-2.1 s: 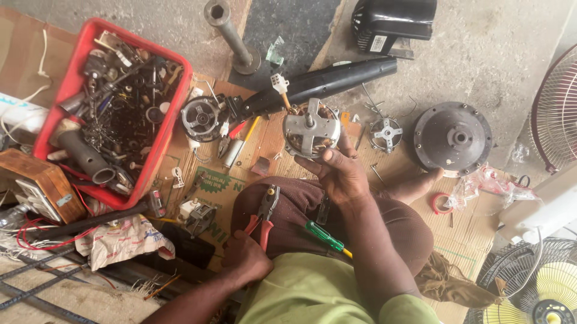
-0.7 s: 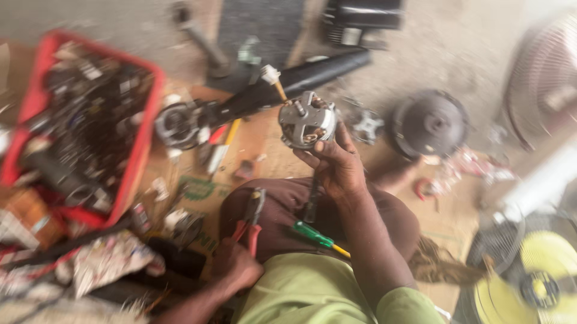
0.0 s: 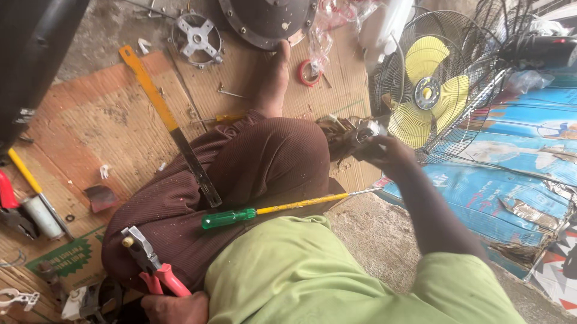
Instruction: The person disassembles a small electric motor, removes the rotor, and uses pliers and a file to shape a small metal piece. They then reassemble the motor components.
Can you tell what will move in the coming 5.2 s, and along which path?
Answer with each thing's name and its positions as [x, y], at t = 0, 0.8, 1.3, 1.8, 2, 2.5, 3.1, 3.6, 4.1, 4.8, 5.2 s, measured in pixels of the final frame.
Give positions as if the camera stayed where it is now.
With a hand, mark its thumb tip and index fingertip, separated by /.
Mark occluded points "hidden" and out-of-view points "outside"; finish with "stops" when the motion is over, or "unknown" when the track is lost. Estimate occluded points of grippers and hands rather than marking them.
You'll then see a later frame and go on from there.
red-handled pliers: [154, 266] [141, 275] [137, 276] [146, 272] [155, 264] [166, 254] [177, 241] [181, 235] [157, 263] [184, 229] [185, 229]
orange and black hacksaw blade: [171, 126] [171, 126] [171, 126] [171, 126] [171, 126] [171, 126] [171, 126] [176, 126] [197, 157] [207, 222] [206, 224]
small brass bushing: [128, 241] [108, 247] [106, 248] [114, 245] [127, 237] [142, 226] [156, 210] [161, 204] [129, 235] [166, 198] [167, 196]
left hand: [173, 276]/[161, 292] [185, 295]/[138, 302] [187, 298]/[141, 308] [190, 290]/[147, 302] [196, 286]/[157, 295] [200, 276]/[161, 283] [208, 268]/[175, 273] [212, 262]/[173, 268] [197, 273]/[168, 271] [215, 259]/[180, 262] [219, 262]/[180, 263]
right hand: [370, 144]/[374, 135] [380, 130]/[364, 133] [379, 130]/[367, 132] [380, 118]/[366, 131] [374, 112]/[355, 124] [372, 115]/[361, 128] [355, 62]/[354, 63] [145, 125]/[143, 121] [227, 164]/[215, 129] [186, 218]/[163, 195] [185, 218]/[161, 197]

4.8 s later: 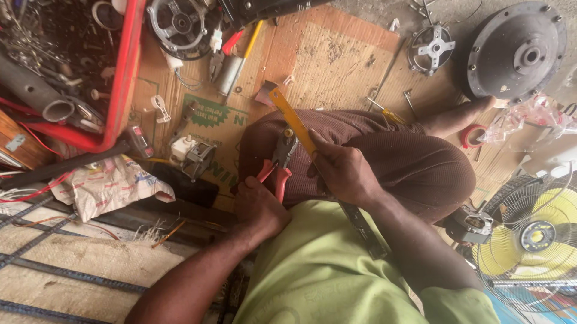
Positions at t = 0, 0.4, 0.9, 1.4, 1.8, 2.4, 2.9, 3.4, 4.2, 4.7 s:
red-handled pliers: [279, 165] [278, 165] [283, 161] [289, 170] [294, 168] [294, 167] [293, 168] [288, 164] [296, 172] [292, 165]
orange and black hacksaw blade: [326, 171] [323, 171] [326, 166] [319, 160] [330, 172] [326, 168] [323, 162] [303, 139] [337, 172] [318, 157]
small brass bushing: [288, 132] [290, 132] [291, 127] hidden hidden hidden [305, 132] hidden hidden hidden
left hand: [278, 205]/[254, 184] [280, 209]/[252, 185] [289, 207]/[257, 184] [296, 201]/[265, 191] [297, 214]/[277, 187] [309, 212]/[281, 186] [302, 189]/[272, 184] [298, 189]/[267, 186] [295, 186]/[272, 194] [296, 174]/[263, 185]
right hand: [314, 155]/[309, 127] [311, 155]/[306, 127] [304, 141]/[292, 119] [301, 140]/[291, 118] [312, 147]/[300, 122] [306, 146]/[298, 124] [306, 146]/[298, 118] [301, 131]/[297, 100] [316, 151]/[309, 125] [305, 140]/[299, 114]

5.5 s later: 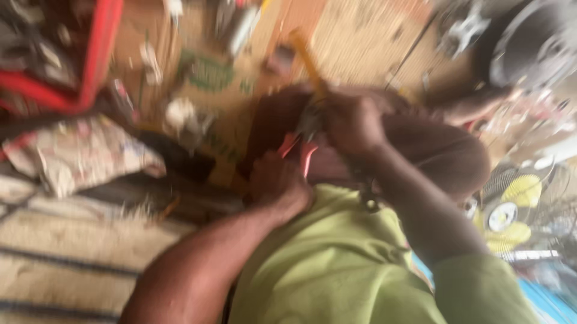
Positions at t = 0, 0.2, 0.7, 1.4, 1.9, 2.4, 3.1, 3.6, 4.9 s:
orange and black hacksaw blade: [334, 119] [347, 139] [360, 149] [341, 125] [358, 159] [339, 128] [359, 160] [341, 129] [356, 156]
left hand: [303, 176]/[280, 161] [308, 183]/[274, 169] [313, 155]/[281, 160] [314, 162]/[276, 160] [308, 174]/[269, 162] [310, 172]/[272, 159] [301, 176]/[278, 166] [308, 157]/[269, 157] [311, 170]/[276, 163]
right hand: [327, 109]/[320, 89] [324, 120]/[316, 95] [317, 105]/[312, 84] [325, 128]/[323, 109] [313, 108]/[307, 84] [316, 98]/[313, 80] [333, 120]/[325, 125] [324, 110]/[313, 74] [333, 122]/[325, 102]

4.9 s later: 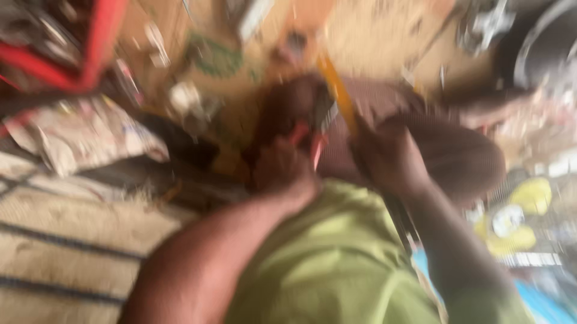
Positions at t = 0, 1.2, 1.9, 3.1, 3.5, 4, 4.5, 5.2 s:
orange and black hacksaw blade: [366, 151] [346, 120] [338, 103] [335, 94] [348, 123] [333, 96] [343, 118] [332, 98]
left hand: [318, 164]/[282, 155] [303, 180]/[270, 148] [308, 178]/[274, 155] [315, 156]/[279, 152] [310, 153]/[287, 159] [312, 150]/[278, 152] [320, 150]/[284, 158] [322, 140]/[285, 157]
right hand: [344, 115]/[337, 94] [346, 118]/[345, 86] [334, 105]/[331, 76] [330, 102]/[324, 83] [338, 119]/[333, 82] [330, 108]/[323, 91] [331, 122]/[322, 110] [326, 106]/[317, 73]

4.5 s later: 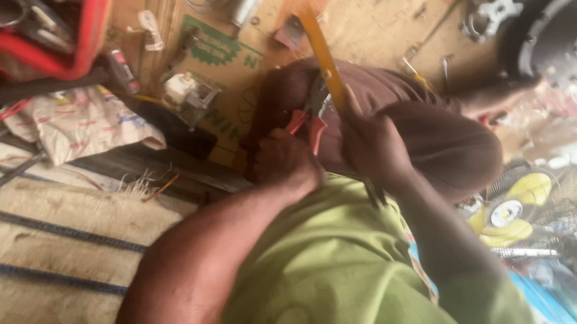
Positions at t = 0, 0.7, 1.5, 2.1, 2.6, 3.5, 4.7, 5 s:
red-handled pliers: [309, 117] [308, 119] [311, 122] [310, 122] [309, 121] [313, 142] [449, 152] [541, 171]
orange and black hacksaw blade: [343, 106] [331, 85] [393, 72] [390, 47] stops
small brass bushing: hidden hidden [327, 82] [324, 87] [324, 84] hidden [408, 127] hidden
left hand: [319, 139]/[282, 148] [321, 130]/[283, 147] [316, 139]/[277, 139] [296, 150]/[273, 143] [302, 156]/[269, 142] [270, 168]/[275, 144] [293, 149]/[318, 99] [293, 132]/[333, 66]
right hand: [330, 110]/[321, 98] [325, 93]/[316, 59] [383, 71]/[365, 81] [355, 71]/[368, 29] [325, 59]/[320, 52] [354, 120]/[342, 114] [391, 143]/[379, 113] [362, 130]/[353, 108]

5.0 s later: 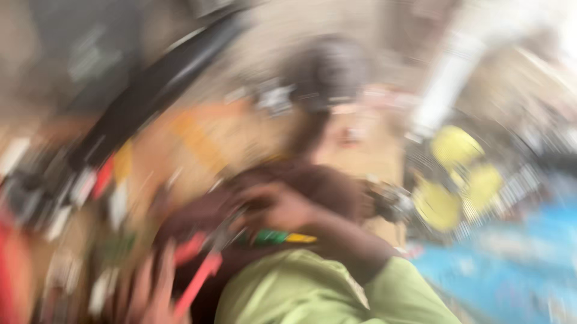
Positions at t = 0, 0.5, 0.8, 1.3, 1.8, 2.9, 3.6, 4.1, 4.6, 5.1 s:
small silver electric motor: [389, 202] [389, 202] [389, 202] [389, 202] [389, 202] [400, 200] [282, 164] [229, 205] [231, 201] [237, 209]
red-handled pliers: [209, 250] [262, 265] [293, 274] [238, 259] [217, 253] [231, 275] stops
small brass bushing: hidden hidden hidden hidden [268, 232] [337, 221] hidden hidden hidden hidden
left hand: [181, 273]/[168, 218] [252, 193]/[254, 150] [392, 227]/[406, 186] [261, 179]/[259, 157] [205, 244]/[204, 232] [334, 237]/[331, 213] [278, 180]/[265, 151] [225, 217]/[222, 175] [216, 208]/[227, 173] [207, 213]/[232, 180]
right hand: [238, 230]/[225, 219] [272, 177]/[269, 165] outside/[414, 320] [325, 213]/[322, 202] [271, 245]/[272, 228] [388, 206]/[413, 186] [293, 198]/[314, 128] [265, 238]/[266, 153] [272, 235]/[261, 168] [281, 259]/[253, 173]

